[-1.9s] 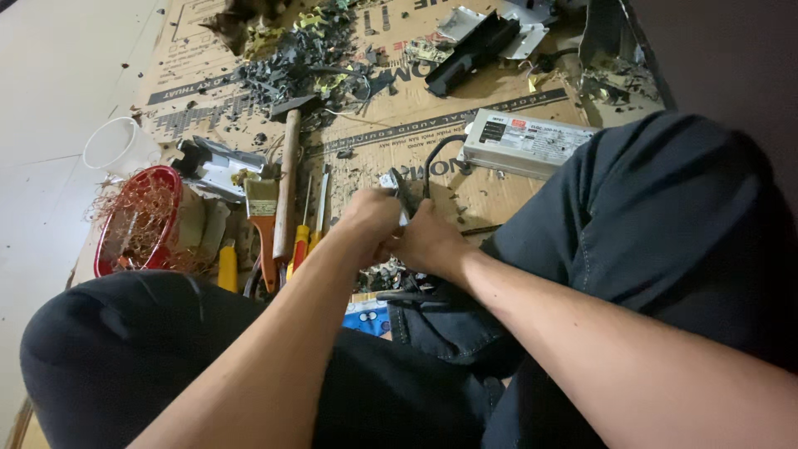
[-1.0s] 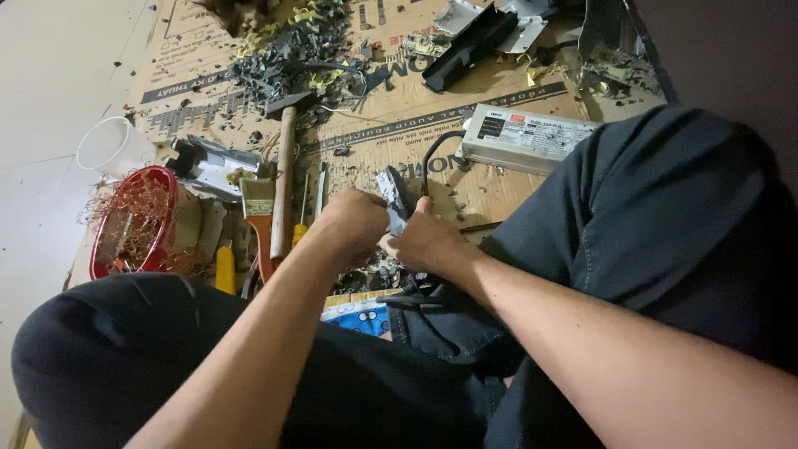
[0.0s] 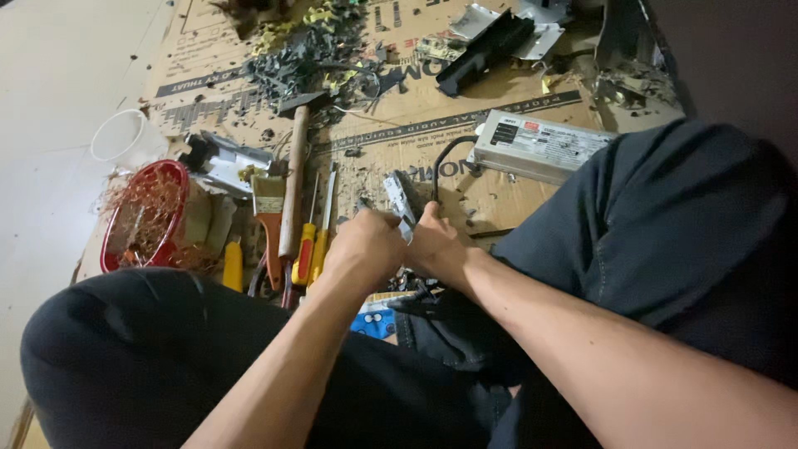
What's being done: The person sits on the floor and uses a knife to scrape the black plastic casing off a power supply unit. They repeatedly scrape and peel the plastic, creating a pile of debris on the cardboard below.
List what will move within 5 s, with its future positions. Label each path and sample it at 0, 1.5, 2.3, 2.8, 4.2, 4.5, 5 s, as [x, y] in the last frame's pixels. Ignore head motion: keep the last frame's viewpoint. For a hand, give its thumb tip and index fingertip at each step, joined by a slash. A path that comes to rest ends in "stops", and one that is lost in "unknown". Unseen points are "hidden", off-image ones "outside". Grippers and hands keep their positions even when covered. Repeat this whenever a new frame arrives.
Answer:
left hand: [398, 237]/[407, 231] [398, 233]/[400, 223] [405, 237]/[414, 235] [412, 220]/[415, 214] [409, 227]/[417, 220] [415, 221]/[412, 203] [419, 223]/[425, 209]
right hand: [394, 242]/[432, 208] [406, 197]/[430, 210] [406, 243]/[437, 205] [405, 243]/[436, 209] [405, 242]/[433, 208] [410, 248]/[437, 207] [404, 253]/[436, 204]

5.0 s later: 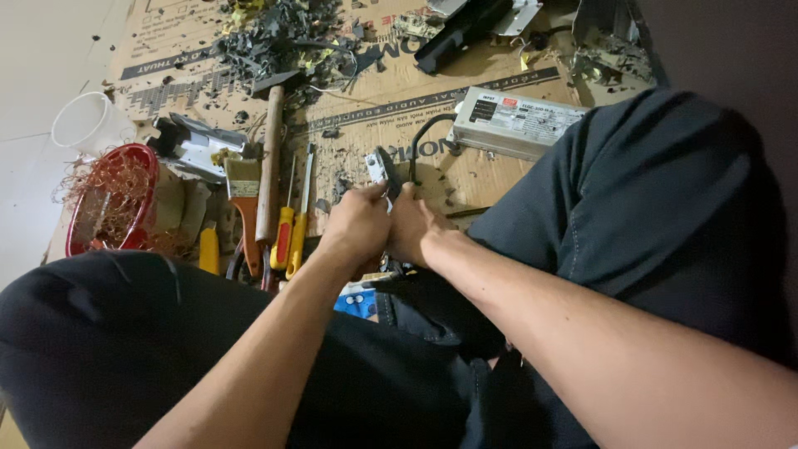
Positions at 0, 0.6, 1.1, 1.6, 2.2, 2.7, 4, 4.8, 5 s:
left hand: [396, 204]/[402, 190] [366, 203]/[369, 197] [372, 218]/[368, 204] [375, 211]/[387, 210] [389, 200]/[384, 193] [380, 216]/[392, 218] [382, 206]/[395, 202] [384, 202]/[392, 203] [387, 199]/[391, 197]
right hand: [383, 237]/[415, 187] [394, 223]/[413, 198] [377, 221]/[415, 189] [381, 222]/[417, 191] [379, 230]/[399, 194] [386, 225]/[411, 194] [378, 230]/[407, 195] [382, 223]/[411, 189] [382, 224]/[410, 191]

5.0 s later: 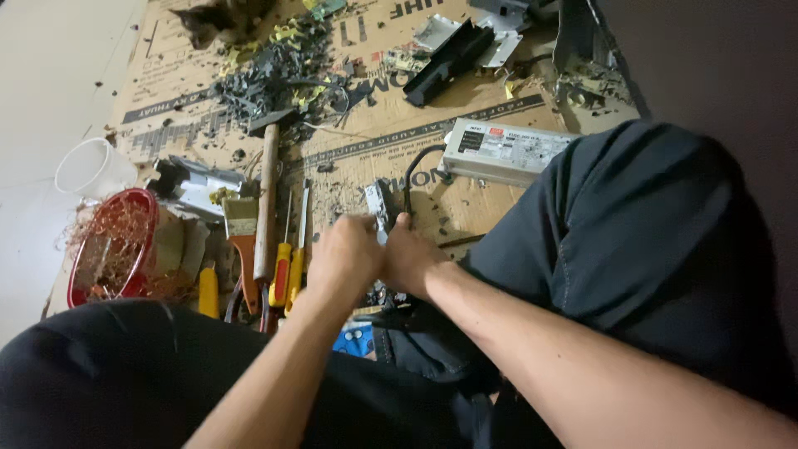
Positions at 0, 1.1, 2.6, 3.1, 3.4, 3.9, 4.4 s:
left hand: [381, 233]/[385, 230] [365, 239]/[372, 235] [392, 235]/[386, 244] [378, 243]/[387, 233] [377, 247]/[385, 231] [371, 245]/[378, 224] [377, 235]/[378, 247]
right hand: [378, 255]/[405, 219] [370, 257]/[409, 214] [368, 260]/[402, 224] [391, 222]/[397, 241] [395, 219]/[388, 244] [399, 212]/[400, 234] [369, 227]/[401, 223]

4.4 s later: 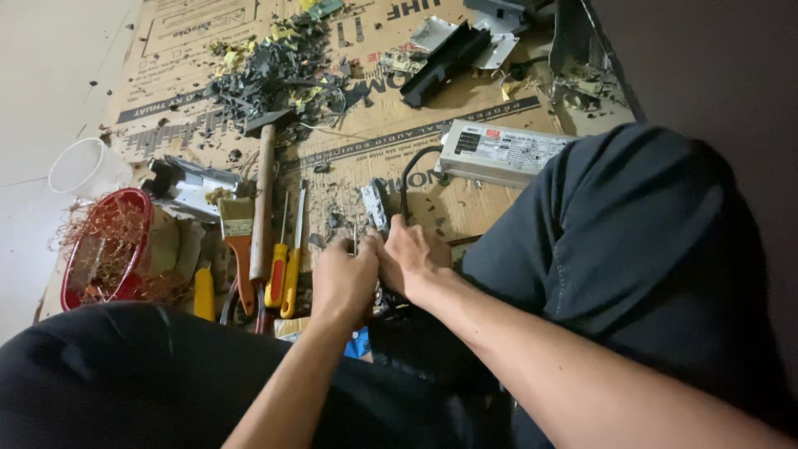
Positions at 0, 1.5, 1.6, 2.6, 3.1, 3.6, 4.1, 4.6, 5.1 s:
partly stripped black and silver power supply unit: [379, 222] [384, 224] [384, 225] [385, 227] [382, 232] [385, 238] [382, 237] [385, 226] [381, 228]
small metal knife: [355, 242] [369, 245] [368, 245] [369, 250] [366, 257] [374, 261] hidden hidden hidden
left hand: [376, 241]/[376, 253] [385, 253]/[376, 259] [382, 255]/[375, 260] [381, 260]/[381, 267] [376, 264]/[375, 256] [370, 264]/[382, 258] [368, 261]/[368, 267] [373, 265]/[370, 273] [369, 280]/[380, 280]
right hand: [367, 232]/[399, 227] [377, 230]/[399, 225] [377, 229]/[402, 224] [380, 234]/[416, 220] [381, 249]/[410, 230] [378, 230]/[408, 229] [384, 234]/[406, 238] [391, 238]/[404, 243] [390, 233]/[407, 233]

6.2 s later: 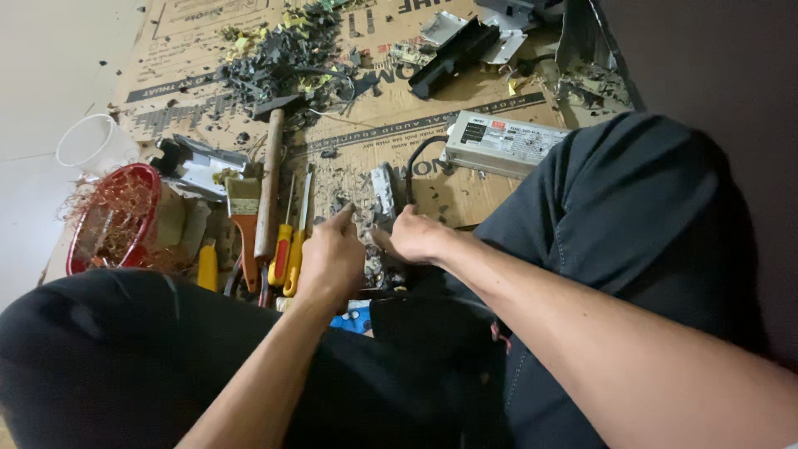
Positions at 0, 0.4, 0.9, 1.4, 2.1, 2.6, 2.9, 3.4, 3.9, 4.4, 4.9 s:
small metal knife: [347, 220] [365, 234] [373, 240] [365, 223] hidden hidden hidden hidden hidden hidden hidden
left hand: [359, 229]/[365, 212] [377, 242]/[380, 242] [373, 252]/[385, 253] [374, 233]/[374, 212] [360, 230]/[351, 226] [368, 239]/[380, 241] [374, 235]/[380, 238] [372, 240]/[376, 244] [380, 240]/[390, 241] [380, 233]/[392, 228] [379, 243]/[385, 213]
right hand: [386, 235]/[412, 207] [373, 215]/[406, 217] [374, 227]/[405, 237] [367, 240]/[401, 245] [376, 208]/[403, 226] [412, 209]/[427, 213] [411, 201]/[418, 218] [395, 210]/[417, 220] [386, 215]/[419, 210] [379, 238]/[419, 209] [392, 238]/[419, 210]

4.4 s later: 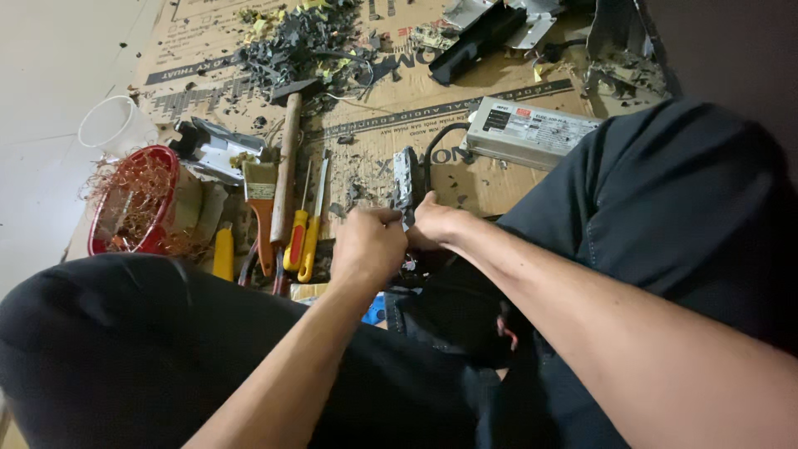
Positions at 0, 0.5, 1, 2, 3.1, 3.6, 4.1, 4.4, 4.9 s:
left hand: [397, 223]/[410, 219] [397, 234]/[403, 203] [400, 218]/[412, 202] [390, 234]/[406, 225] [390, 220]/[395, 213] [387, 229]/[392, 220] [383, 217]/[387, 209] [389, 219]/[393, 215] [388, 221]/[396, 214]
right hand: [395, 228]/[436, 199] [408, 229]/[436, 200] [405, 224]/[427, 193] [416, 192]/[435, 207] [394, 225]/[425, 199] [392, 245]/[416, 196] [371, 235]/[423, 204] [389, 229]/[427, 207] [406, 221]/[428, 211]

